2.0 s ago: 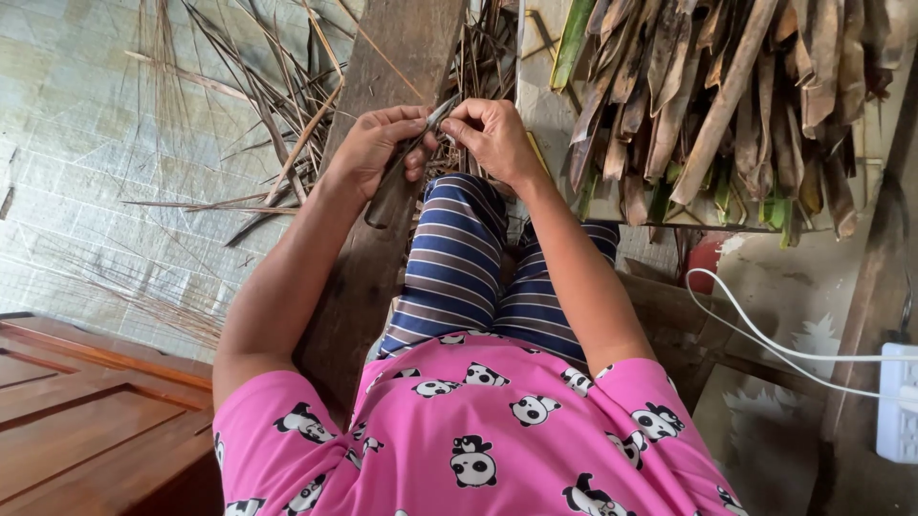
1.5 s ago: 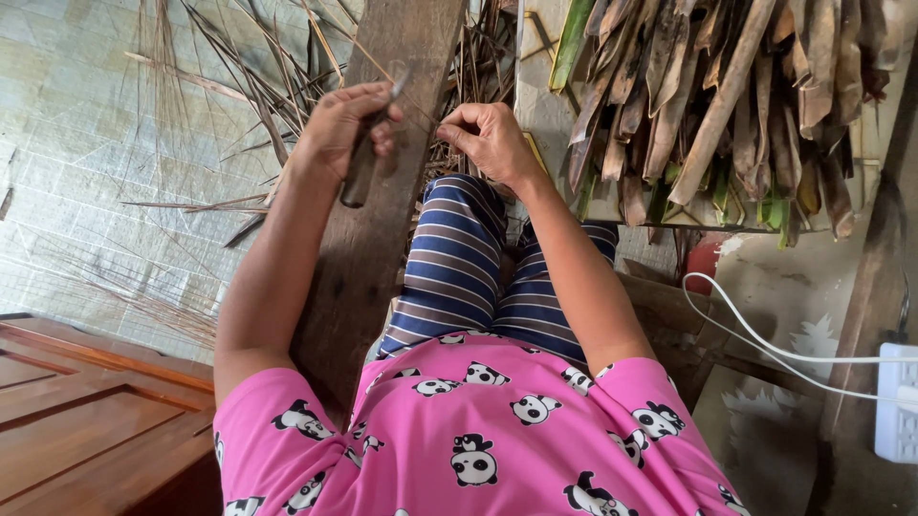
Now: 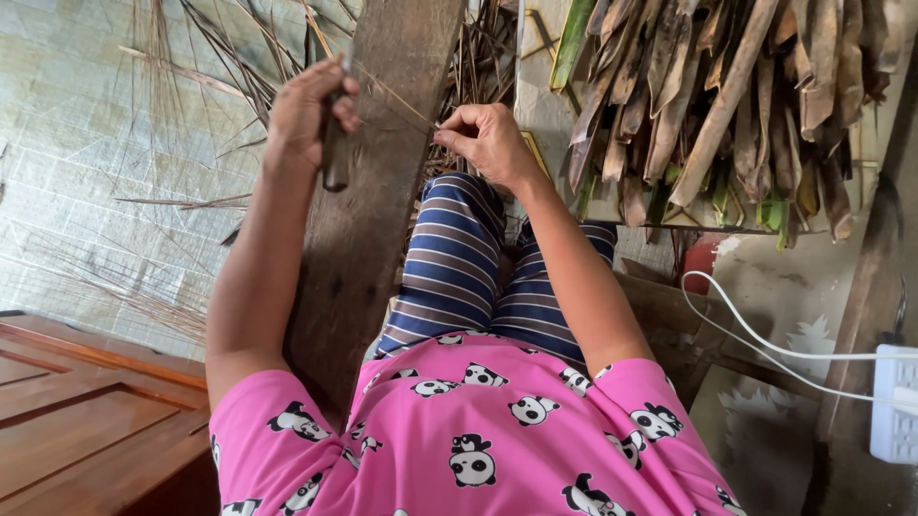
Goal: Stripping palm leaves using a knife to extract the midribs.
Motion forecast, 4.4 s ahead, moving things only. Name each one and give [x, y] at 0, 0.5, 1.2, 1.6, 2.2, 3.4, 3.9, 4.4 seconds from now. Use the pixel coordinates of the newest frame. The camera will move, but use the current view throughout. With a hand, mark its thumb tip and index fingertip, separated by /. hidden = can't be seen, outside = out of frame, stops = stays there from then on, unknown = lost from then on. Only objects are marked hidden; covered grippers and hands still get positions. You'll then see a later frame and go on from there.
small knife with dark handle: [337, 122] [396, 162] [351, 131] [291, 117] [390, 154] [374, 149] [297, 112] [399, 163]
left hand: [331, 63]/[344, 53] [407, 117]/[421, 109] [353, 75]/[366, 68] [280, 53]/[289, 50] [395, 114]/[412, 106] [380, 99]/[393, 90] [275, 47]/[285, 27] [405, 124]/[419, 118]

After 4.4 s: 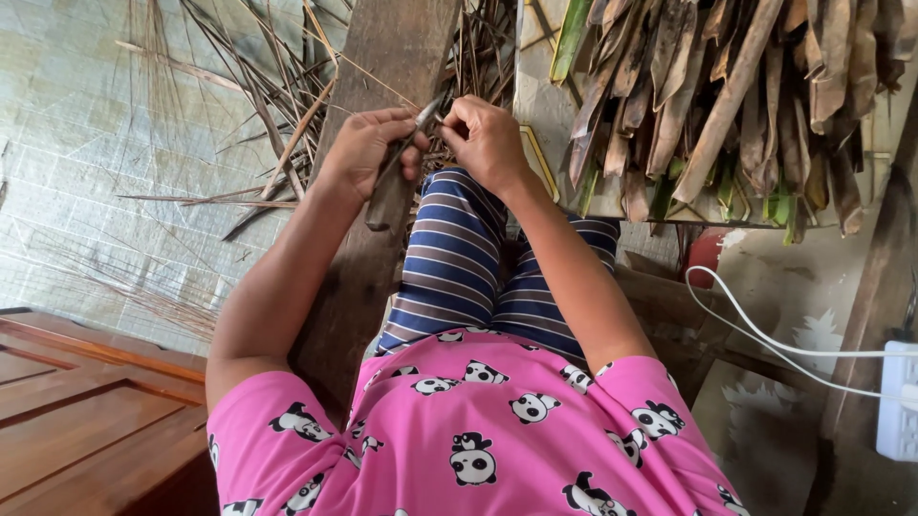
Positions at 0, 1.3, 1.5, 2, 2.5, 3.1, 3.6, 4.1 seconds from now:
small knife with dark handle: [400, 158] [399, 157] [386, 149] [324, 113] [373, 149] [259, 97] [185, 74] [189, 52]
thin palm leaf midrib: [373, 77] [382, 53] [380, 54] [373, 56] [372, 62] [380, 49] [379, 53] [379, 59]
left hand: [406, 119]/[420, 112] [410, 114]/[426, 102] [396, 101]/[412, 96] [308, 57]/[324, 40] [387, 103]/[402, 99] [247, 39]/[258, 19] [254, 66]/[247, 99] [248, 70]/[241, 95]

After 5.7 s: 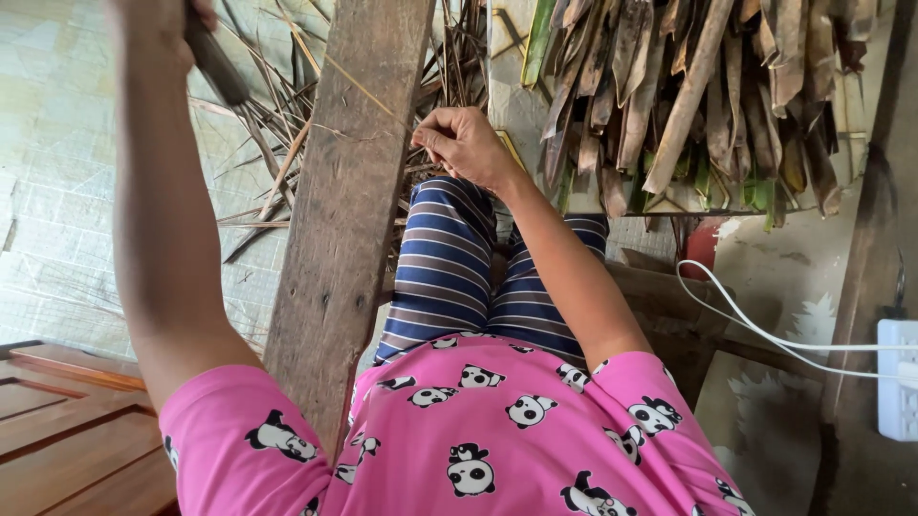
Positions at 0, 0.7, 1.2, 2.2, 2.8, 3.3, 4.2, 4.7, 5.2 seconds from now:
small knife with dark handle: [201, 43] [380, 160] [316, 92] [378, 138] [381, 139] [374, 135] [374, 122] [371, 124] [306, 104]
thin palm leaf midrib: [344, 75] [343, 54] [346, 49] [338, 35] [363, 39] [336, 69] [344, 29] [341, 36] [331, 57]
left hand: outside [383, 110]/[388, 110] [314, 31]/[327, 13] [380, 91]/[385, 79] [386, 96]/[396, 80] [371, 83]/[383, 67] [377, 76]/[384, 63] [376, 77]/[385, 70] [290, 47]/[298, 36]
right hand: [413, 138]/[414, 147] [412, 130]/[413, 141] [409, 136]/[412, 145] [395, 93]/[395, 103] [417, 87]/[417, 97] [403, 98]/[400, 110] [400, 75]/[398, 85] [401, 81]/[400, 88] [396, 101]/[396, 106]

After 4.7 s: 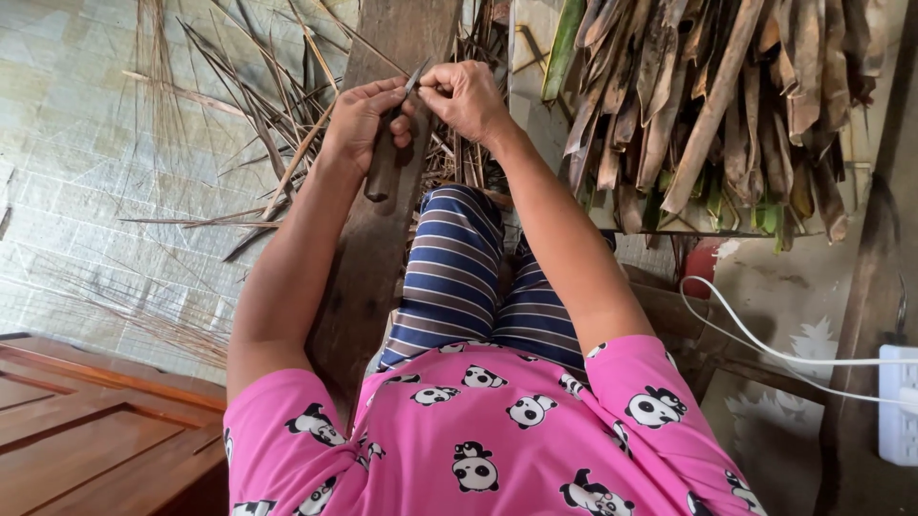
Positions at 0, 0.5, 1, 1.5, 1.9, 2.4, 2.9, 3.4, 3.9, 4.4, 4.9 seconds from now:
small knife with dark handle: [389, 132] [326, 109] [376, 133] [381, 132] [361, 120] [344, 121] [379, 135] [388, 141] [383, 133] [334, 108] [263, 84]
thin palm leaf midrib: [366, 46] [354, 65] [373, 46] [363, 56] [362, 56] [371, 53] [369, 40] [365, 56] [372, 61] [377, 70] [397, 76]
left hand: [397, 87]/[406, 80] [315, 54]/[323, 43] [378, 82]/[392, 74] [391, 89]/[398, 85] [363, 70]/[369, 72] [342, 60]/[351, 64] [392, 86]/[396, 76] [401, 95]/[408, 86] [395, 88]/[406, 81] [332, 53]/[339, 42] [246, 32]/[247, 16]
right hand: [421, 92]/[420, 98] [414, 111]/[414, 115] [422, 93]/[422, 97] [418, 98]/[415, 101] [417, 104]/[413, 105] [423, 97]/[421, 97] stops

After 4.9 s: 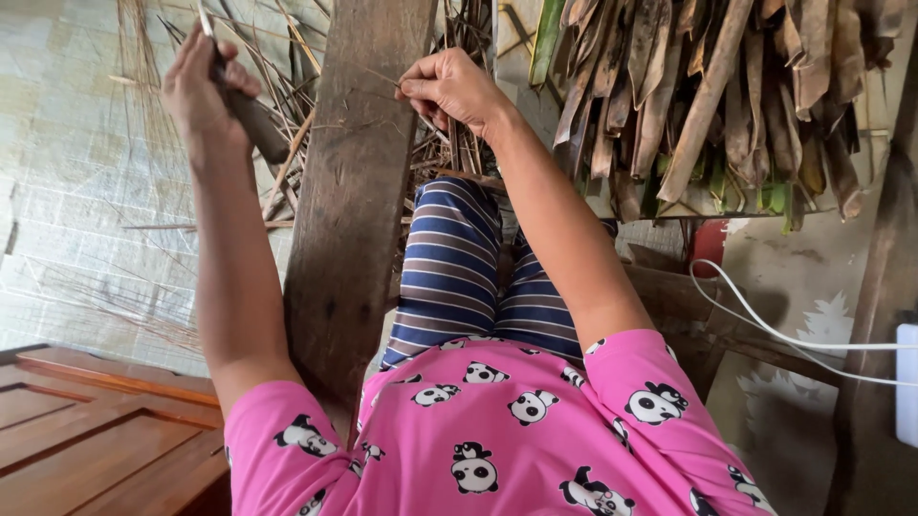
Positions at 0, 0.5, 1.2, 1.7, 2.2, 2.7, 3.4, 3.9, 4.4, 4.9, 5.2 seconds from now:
small knife with dark handle: [234, 89] [374, 132] [305, 110] [342, 125] [335, 127] [333, 122] [363, 132] [304, 113] [343, 131] [322, 121] [266, 99]
thin palm leaf midrib: [370, 72] [354, 49] [350, 37] [347, 47] [344, 42] [338, 46] [340, 44] [346, 51] [347, 49] [349, 61] [350, 62]
left hand: [211, 35]/[211, 18] [378, 84]/[386, 70] [294, 51]/[302, 44] [345, 70]/[357, 54] [329, 63]/[343, 46] [331, 61]/[343, 50] [367, 81]/[376, 65] [297, 50]/[307, 35] [343, 72]/[354, 64] [314, 60]/[324, 44] [251, 38]/[259, 17]

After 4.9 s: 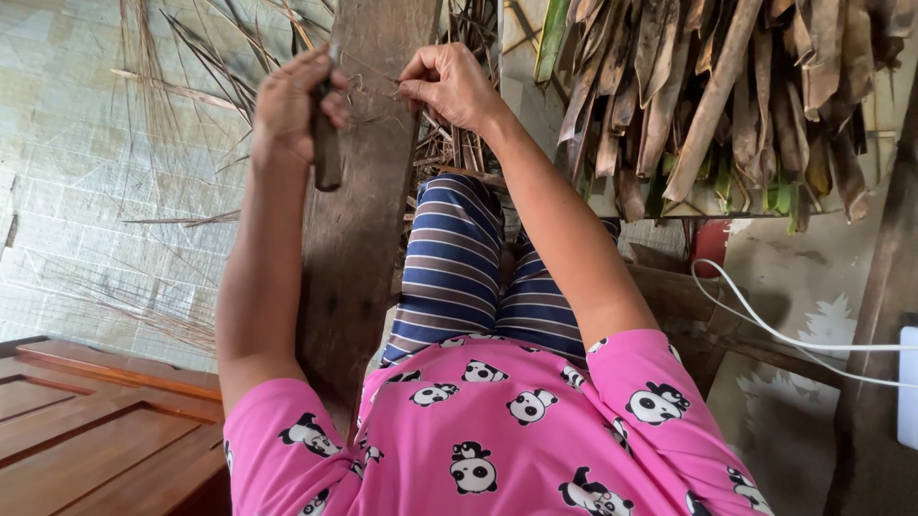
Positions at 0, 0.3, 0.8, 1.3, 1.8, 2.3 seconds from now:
small knife with dark handle: [324, 119] [269, 97] [349, 131] [286, 107] [366, 130] [262, 83]
left hand: [317, 57]/[326, 41] [253, 35]/[261, 15] [354, 72]/[366, 63] [264, 36]/[276, 28] [360, 74]/[370, 60] [234, 33]/[234, 13]

